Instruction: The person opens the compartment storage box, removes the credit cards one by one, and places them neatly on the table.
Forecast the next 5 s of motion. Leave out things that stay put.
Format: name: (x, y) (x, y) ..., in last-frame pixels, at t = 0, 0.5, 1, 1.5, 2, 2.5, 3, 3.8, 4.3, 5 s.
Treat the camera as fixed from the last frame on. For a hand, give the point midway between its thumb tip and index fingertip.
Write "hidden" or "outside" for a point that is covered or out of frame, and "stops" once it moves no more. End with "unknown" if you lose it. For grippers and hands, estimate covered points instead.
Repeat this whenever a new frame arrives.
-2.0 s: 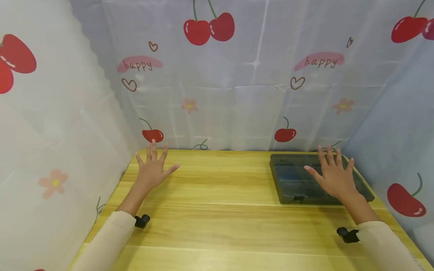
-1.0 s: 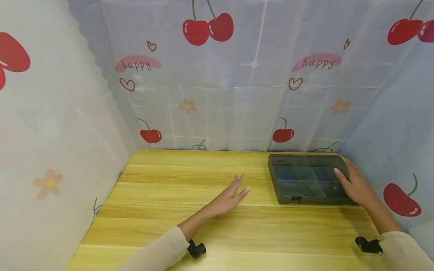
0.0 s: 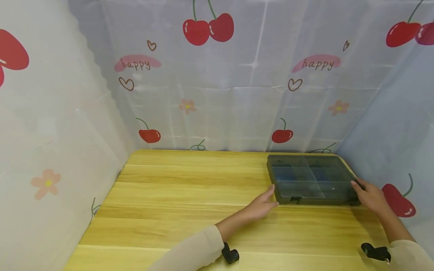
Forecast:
translucent gray compartment storage box: (313, 179) (311, 180) (304, 183) (293, 186) (277, 188) (262, 191) (246, 192) (230, 191) stops
left hand: (278, 192) (277, 193) (268, 195) (254, 199) (238, 201) (221, 205) (204, 206) (188, 205) (184, 184) (195, 175)
right hand: (358, 179) (359, 180) (350, 184) (338, 188) (321, 191) (305, 194) (289, 196) (274, 195) (279, 191) (268, 208)

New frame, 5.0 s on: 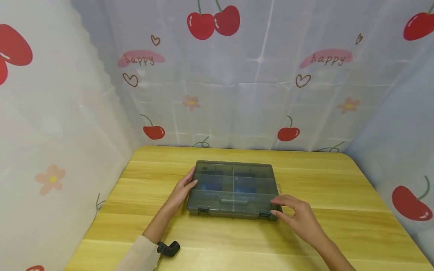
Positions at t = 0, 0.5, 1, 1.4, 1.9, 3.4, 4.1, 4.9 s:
right hand: (273, 208) (270, 216) (269, 218) (269, 220) (268, 225) (219, 212) (206, 211) (205, 212)

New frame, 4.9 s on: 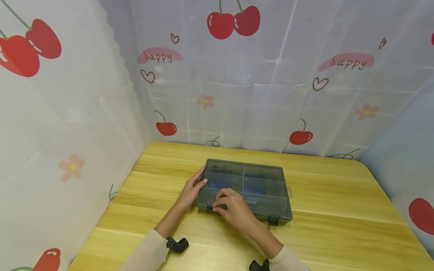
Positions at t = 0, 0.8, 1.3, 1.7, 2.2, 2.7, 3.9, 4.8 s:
left hand: (207, 172) (208, 172) (209, 173) (209, 172) (209, 173) (209, 173) (200, 191) (201, 197)
right hand: (214, 210) (215, 209) (216, 209) (216, 216) (215, 217) (221, 213) (296, 202) (292, 212)

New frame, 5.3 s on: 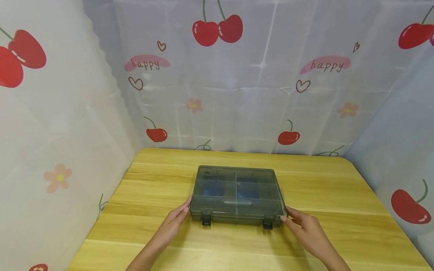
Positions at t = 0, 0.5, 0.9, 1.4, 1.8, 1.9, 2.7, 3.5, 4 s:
left hand: (192, 201) (191, 200) (193, 202) (192, 192) (191, 181) (191, 179) (194, 166) (196, 160) (198, 161)
right hand: (283, 211) (288, 213) (290, 209) (293, 200) (294, 189) (295, 188) (294, 169) (289, 160) (284, 161)

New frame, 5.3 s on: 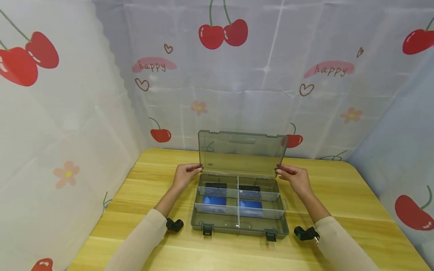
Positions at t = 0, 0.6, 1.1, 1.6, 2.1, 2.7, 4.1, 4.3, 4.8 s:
translucent gray compartment storage box: (239, 205) (237, 210) (237, 215) stops
left hand: (203, 167) (202, 171) (201, 176) (200, 178) (200, 178) (197, 177) (196, 187) stops
right hand: (280, 167) (279, 170) (276, 175) (275, 177) (274, 179) (274, 179) (274, 185) (270, 187) (267, 189)

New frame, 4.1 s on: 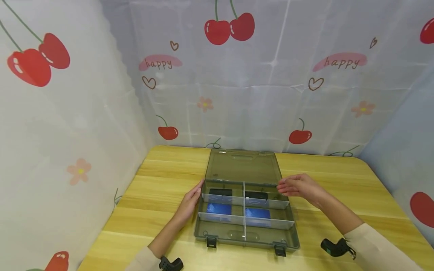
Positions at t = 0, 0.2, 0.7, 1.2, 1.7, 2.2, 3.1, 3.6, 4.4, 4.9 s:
black credit card: (256, 196) (256, 196) (256, 196) (256, 196) (257, 196) (256, 194) (256, 192) (256, 193) (258, 192) (263, 187)
right hand: (283, 182) (279, 184) (275, 187) (271, 185) (270, 187) (268, 187) (263, 187) (264, 188) (269, 187) (274, 183)

